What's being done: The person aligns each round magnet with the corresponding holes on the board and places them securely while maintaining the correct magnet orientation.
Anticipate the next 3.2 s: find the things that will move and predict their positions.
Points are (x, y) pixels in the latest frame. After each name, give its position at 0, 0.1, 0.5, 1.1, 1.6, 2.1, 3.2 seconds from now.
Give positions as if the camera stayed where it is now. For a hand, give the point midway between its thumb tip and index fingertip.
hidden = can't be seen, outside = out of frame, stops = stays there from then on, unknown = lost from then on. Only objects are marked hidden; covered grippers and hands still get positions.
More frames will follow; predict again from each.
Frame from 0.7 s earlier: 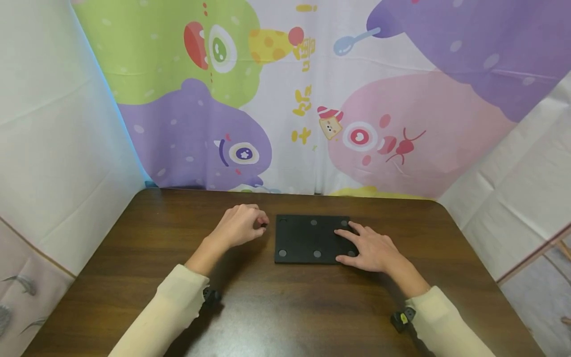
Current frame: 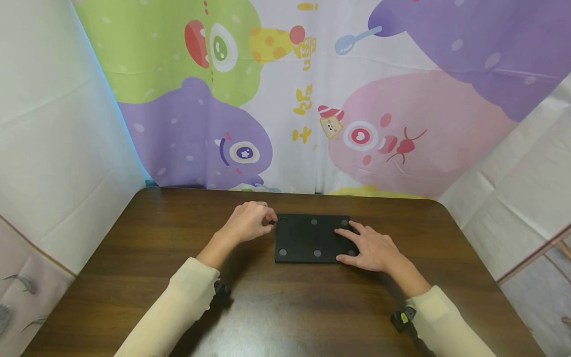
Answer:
small round dark magnet: (272, 223) (275, 223) (279, 222) (281, 221) (283, 220) (284, 220) hidden

